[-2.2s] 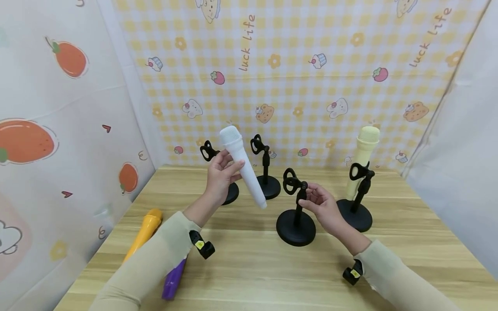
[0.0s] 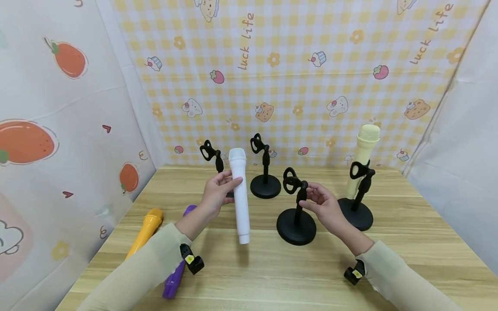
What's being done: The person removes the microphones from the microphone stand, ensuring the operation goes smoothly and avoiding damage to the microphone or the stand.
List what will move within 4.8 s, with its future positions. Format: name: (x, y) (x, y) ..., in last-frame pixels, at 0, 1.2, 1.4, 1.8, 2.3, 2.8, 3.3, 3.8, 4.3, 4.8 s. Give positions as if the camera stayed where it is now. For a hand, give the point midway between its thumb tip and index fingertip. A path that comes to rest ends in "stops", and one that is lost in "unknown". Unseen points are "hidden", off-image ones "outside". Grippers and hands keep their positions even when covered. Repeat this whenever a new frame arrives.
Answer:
white microphone: (240, 196) (238, 215) (237, 216) (237, 220) (236, 224) (232, 232) (229, 238) (227, 242) (225, 245) (223, 247)
black microphone stand: (299, 210) (299, 205) (299, 201) (301, 193) (300, 183) (301, 176) (305, 172) stops
left hand: (236, 176) (235, 193) (235, 195) (234, 198) (235, 203) (233, 211) (231, 217) (229, 220) (227, 224) (225, 226)
right hand: (299, 195) (301, 188) (302, 184) (303, 175) (302, 166) (302, 159) (305, 155) stops

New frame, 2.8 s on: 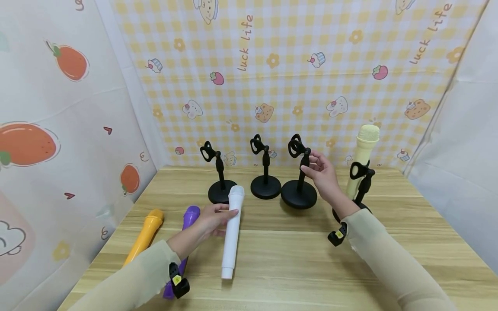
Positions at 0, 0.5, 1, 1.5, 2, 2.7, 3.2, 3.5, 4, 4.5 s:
white microphone: (232, 232) (230, 238) (228, 242) (225, 245) (223, 248) stops
left hand: (233, 211) (231, 217) (229, 221) (227, 224) (225, 227) stops

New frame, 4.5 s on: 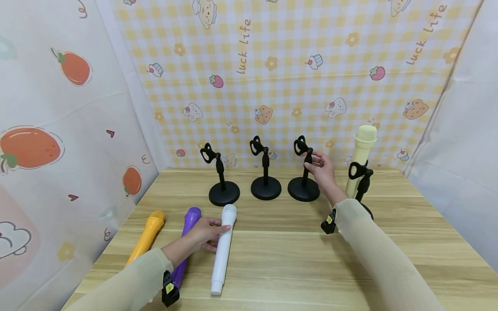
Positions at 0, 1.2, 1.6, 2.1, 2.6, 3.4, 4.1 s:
left hand: (223, 229) (219, 213) (224, 204) (238, 200) (258, 195) (287, 184) (313, 179)
right hand: (305, 158) (311, 166) (309, 170) (312, 175) (317, 180) (338, 186) (368, 186)

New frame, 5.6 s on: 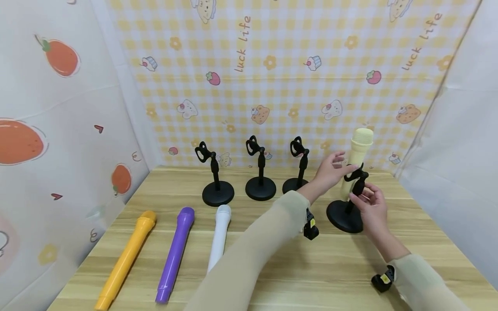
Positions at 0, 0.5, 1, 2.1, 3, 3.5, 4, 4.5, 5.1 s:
pale yellow microphone: (355, 163) (355, 163) (355, 163) (349, 163) (333, 164) (324, 169) (315, 173) (309, 179) (306, 183)
black microphone stand: (351, 201) (351, 201) (350, 202) (345, 202) (337, 203) (330, 207) (323, 212) (318, 217) (315, 221)
left hand: (351, 157) (354, 154) (356, 155) (350, 153) (335, 155) (326, 159) (318, 164) (313, 172) (309, 176)
right hand: (356, 189) (356, 187) (356, 186) (351, 185) (342, 187) (334, 191) (327, 196) (321, 201) (318, 205)

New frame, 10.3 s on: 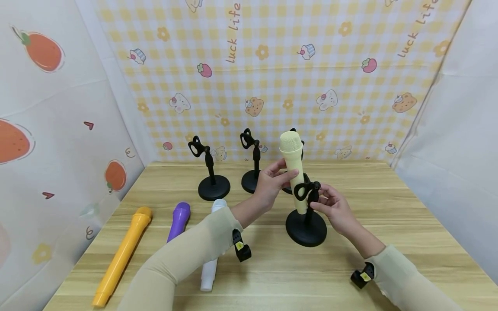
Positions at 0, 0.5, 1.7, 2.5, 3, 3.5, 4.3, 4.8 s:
pale yellow microphone: (296, 173) (295, 172) (284, 175) (279, 183) (274, 192) (270, 200) (265, 212) (262, 220)
black microphone stand: (309, 213) (309, 213) (309, 212) (309, 211) (309, 210) (315, 205) (329, 187) (336, 178)
left hand: (294, 165) (292, 165) (281, 164) (275, 170) (269, 177) (266, 184) (262, 194) (259, 199)
right hand: (310, 198) (309, 198) (311, 199) (311, 199) (312, 196) (319, 189) (336, 170) (345, 160)

